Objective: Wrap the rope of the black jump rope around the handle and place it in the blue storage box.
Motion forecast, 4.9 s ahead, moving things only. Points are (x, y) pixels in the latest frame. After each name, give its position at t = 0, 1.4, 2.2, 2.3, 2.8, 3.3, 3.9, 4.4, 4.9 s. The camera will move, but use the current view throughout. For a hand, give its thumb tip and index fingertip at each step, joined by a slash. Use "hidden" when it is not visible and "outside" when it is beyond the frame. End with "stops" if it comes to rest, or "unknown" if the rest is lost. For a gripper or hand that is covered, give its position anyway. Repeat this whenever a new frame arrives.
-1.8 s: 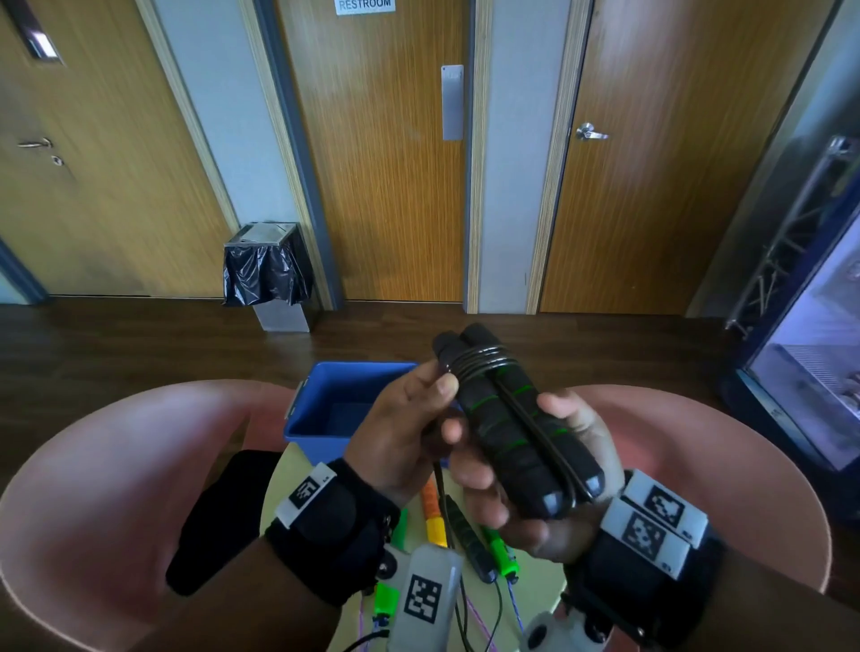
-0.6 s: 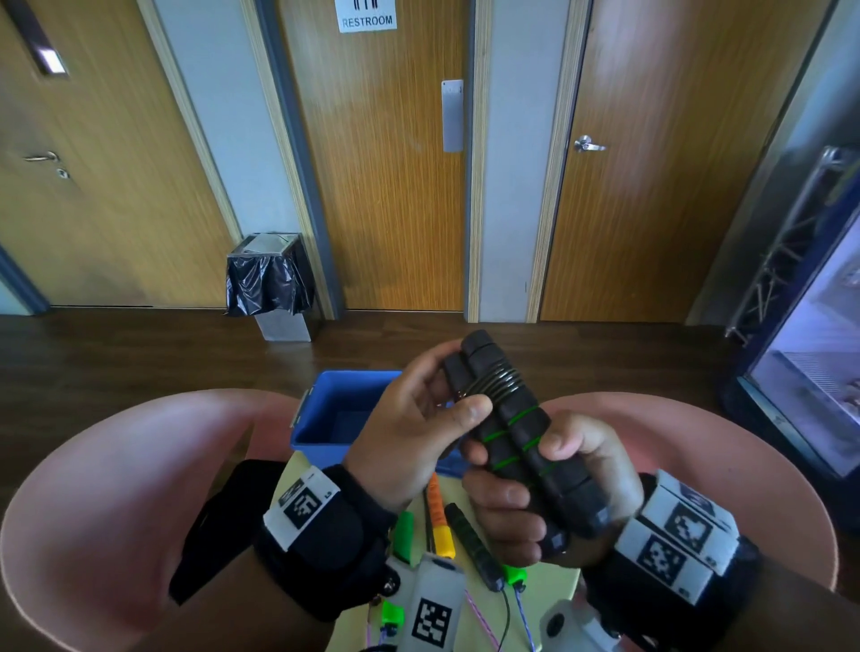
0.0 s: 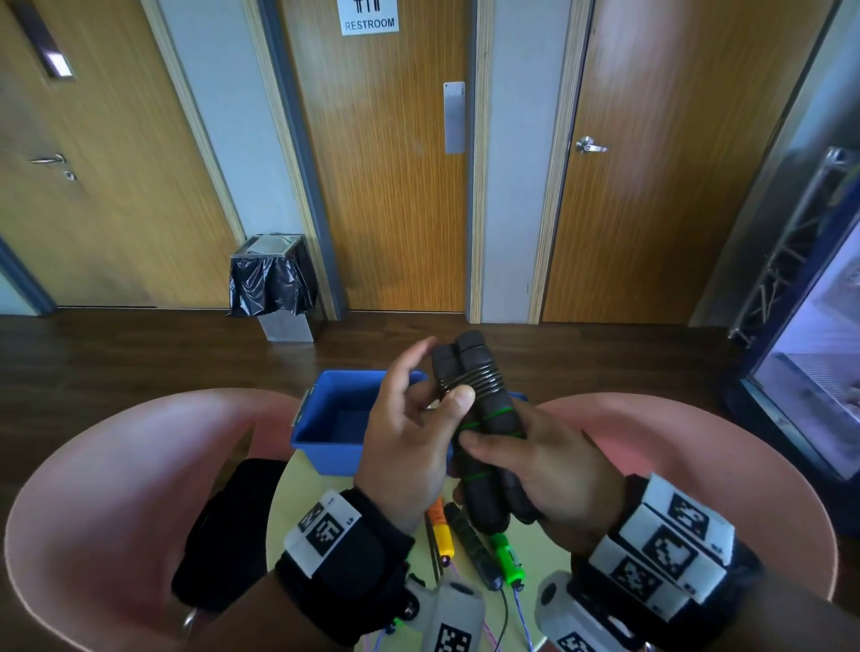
black jump rope with green-striped handles: (484, 423) (295, 389) (398, 404) (438, 407) (486, 403) (494, 408) (537, 417) (484, 409) (377, 388)
left hand: (470, 393)/(439, 344) (277, 372)/(297, 315) (371, 375)/(385, 314) (420, 374)/(422, 321) (482, 371)/(463, 326) (482, 380)/(446, 322) (515, 390)/(496, 331) (481, 382)/(452, 338) (373, 373)/(345, 303)
right hand: (459, 437)/(446, 421) (272, 452)/(294, 413) (393, 411)/(339, 405) (437, 410)/(372, 412) (481, 458)/(480, 429) (501, 450)/(467, 443) (545, 421)/(492, 447) (480, 462)/(493, 430) (370, 441)/(371, 428)

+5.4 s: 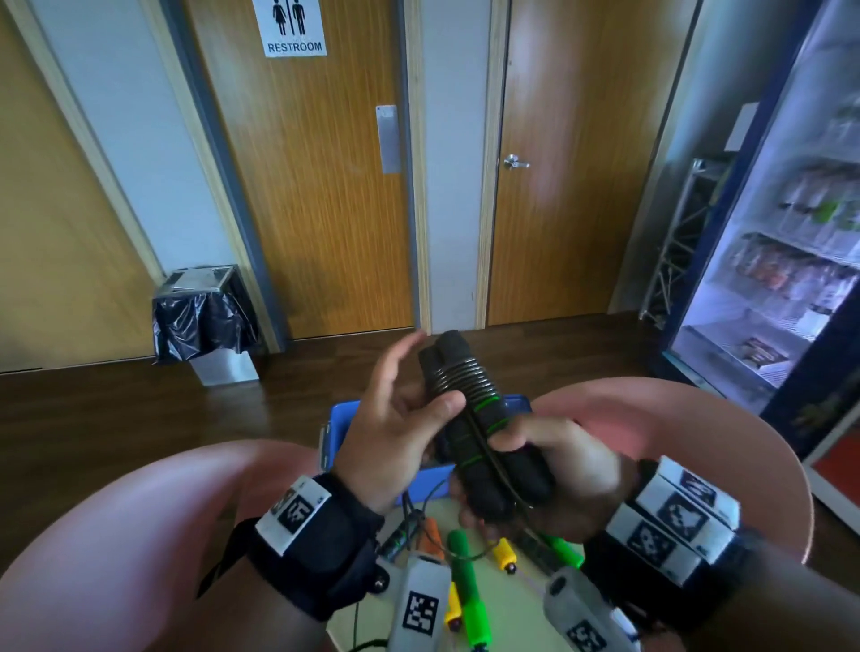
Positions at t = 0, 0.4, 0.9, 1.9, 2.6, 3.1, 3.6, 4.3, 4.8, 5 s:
black jump rope with green-striped handles: (481, 422) (445, 419) (411, 417) (452, 434) (579, 386) (659, 393) (700, 392) (650, 385) (637, 376) (624, 372)
left hand: (459, 400)/(429, 338) (445, 400)/(398, 335) (420, 419)/(369, 353) (434, 425)/(410, 353) (527, 369)/(473, 398) (620, 405)/(582, 446) (672, 389)/(657, 428) (655, 366)/(635, 386) (644, 360)/(607, 355) (628, 357)/(585, 337)
right hand: (484, 453)/(447, 463) (423, 478)/(444, 425) (392, 475)/(422, 431) (461, 482)/(423, 462) (566, 431)/(570, 408) (673, 445)/(663, 422) (771, 435)/(680, 417) (646, 415)/(638, 415) (656, 433)/(627, 406) (683, 419)/(616, 411)

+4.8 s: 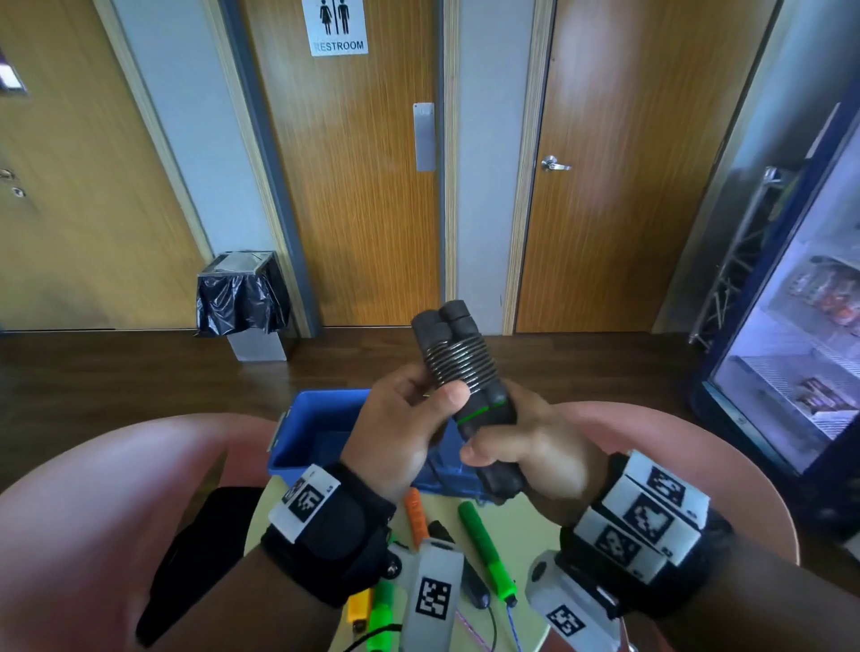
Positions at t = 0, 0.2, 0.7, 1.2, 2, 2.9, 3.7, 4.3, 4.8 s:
black jump rope with green-striped handles: (476, 397) (435, 389) (322, 369) (231, 399) (199, 397) (229, 408) (177, 365) (206, 379) (177, 390)
left hand: (472, 380)/(471, 371) (422, 373)/(449, 349) (298, 358)/(316, 345) (211, 386)/(246, 369) (174, 388)/(219, 390) (187, 406)/(184, 433) (144, 338)/(215, 314) (182, 367)/(220, 332) (166, 379)/(225, 343)
right hand: (465, 461)/(462, 428) (437, 448)/(417, 430) (263, 426)/(292, 412) (195, 426)/(191, 436) (133, 414)/(143, 435) (187, 418)/(183, 433) (121, 412)/(169, 405) (166, 452)/(196, 446) (107, 444)/(115, 444)

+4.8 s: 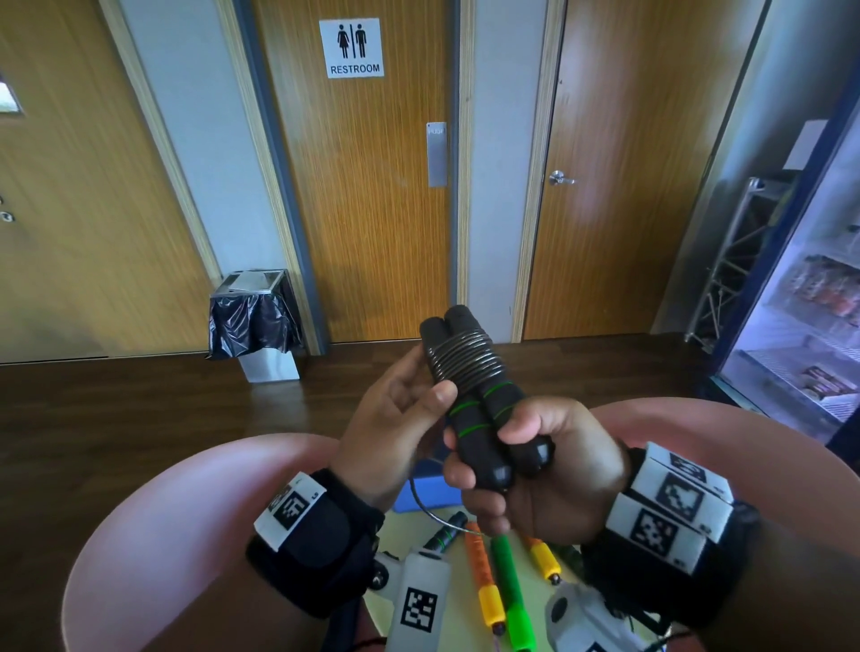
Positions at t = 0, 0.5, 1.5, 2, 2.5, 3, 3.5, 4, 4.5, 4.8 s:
black jump rope with green-striped handles: (481, 393) (461, 384) (483, 388) (475, 363) (558, 359) (666, 363) (675, 375) (676, 369) (706, 406) (713, 444)
left hand: (460, 384)/(461, 350) (447, 357)/(462, 357) (456, 380)/(431, 319) (449, 353)/(421, 293) (553, 350)/(493, 291) (646, 367)/(627, 406) (662, 376)/(637, 410) (684, 375)/(645, 400) (715, 422)/(710, 366) (721, 465)/(695, 419)
right hand: (501, 439)/(444, 445) (463, 401)/(427, 450) (498, 413)/(447, 435) (490, 378)/(447, 419) (548, 417)/(560, 405) (659, 406)/(671, 392) (703, 420)/(686, 408) (714, 414)/(646, 399) (750, 457)/(692, 444) (745, 485)/(699, 473)

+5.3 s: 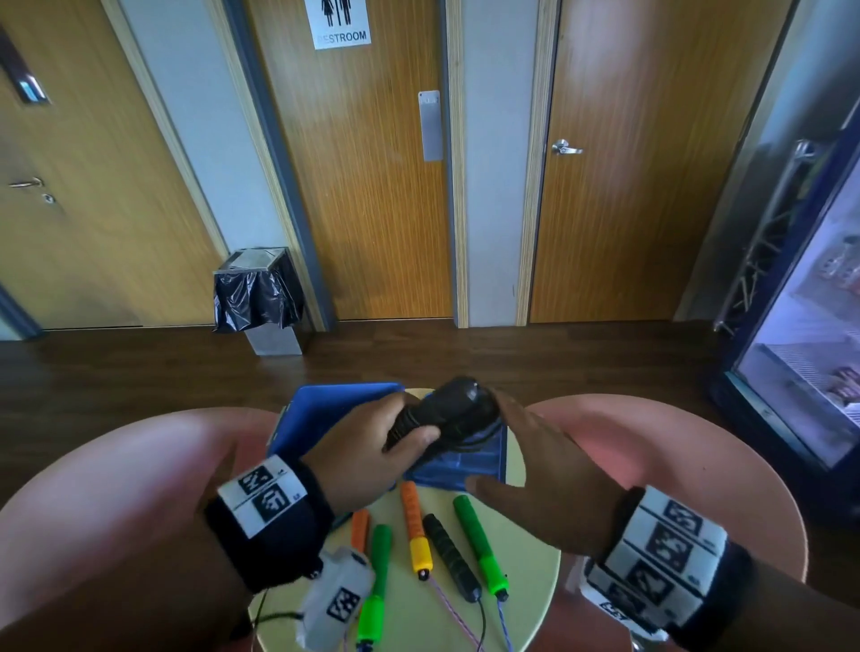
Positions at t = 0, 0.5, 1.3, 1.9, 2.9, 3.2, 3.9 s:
black jump rope with green-striped handles: (437, 422) (438, 430) (446, 431) (455, 433) (454, 425) (439, 421) (394, 425)
left hand: (432, 431)/(426, 427) (431, 400)/(442, 429) (428, 397)/(455, 420) (454, 373)/(500, 444) (456, 382)/(482, 388) (434, 381)/(479, 399) (388, 384)/(417, 401)
right hand: (463, 476)/(461, 395) (462, 415)/(457, 432) (486, 433)/(500, 466) (466, 408)/(465, 357) (473, 406)/(468, 378) (465, 397)/(465, 373) (455, 411)/(444, 346)

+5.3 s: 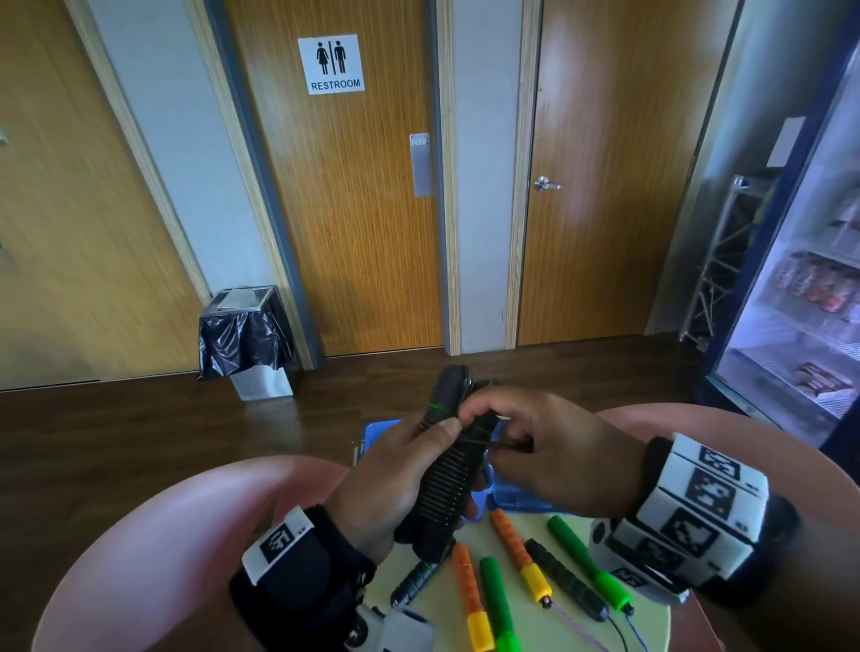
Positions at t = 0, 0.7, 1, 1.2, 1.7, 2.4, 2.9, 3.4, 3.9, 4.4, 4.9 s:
black jump rope with green-striped handles: (453, 462) (441, 489) (442, 489) (441, 484) (435, 494) (435, 506) (394, 473) (371, 464) (354, 456) (348, 428) (362, 423)
left hand: (461, 420)/(476, 435) (460, 441)/(461, 463) (462, 447)/(463, 470) (453, 438)/(456, 460) (456, 448)/(459, 478) (451, 460)/(469, 503) (397, 403)/(470, 440) (364, 402)/(415, 445) (345, 399)/(394, 453) (333, 381)/(379, 410) (349, 389)/(387, 423)
right hand: (485, 451)/(456, 435) (456, 442)/(474, 435) (465, 437)/(482, 420) (462, 423)/(471, 405) (460, 430)/(457, 430) (464, 394)/(481, 401) (398, 450)/(402, 351) (375, 458)/(396, 425) (332, 523)/(368, 436) (325, 500)/(370, 417) (346, 462)/(403, 446)

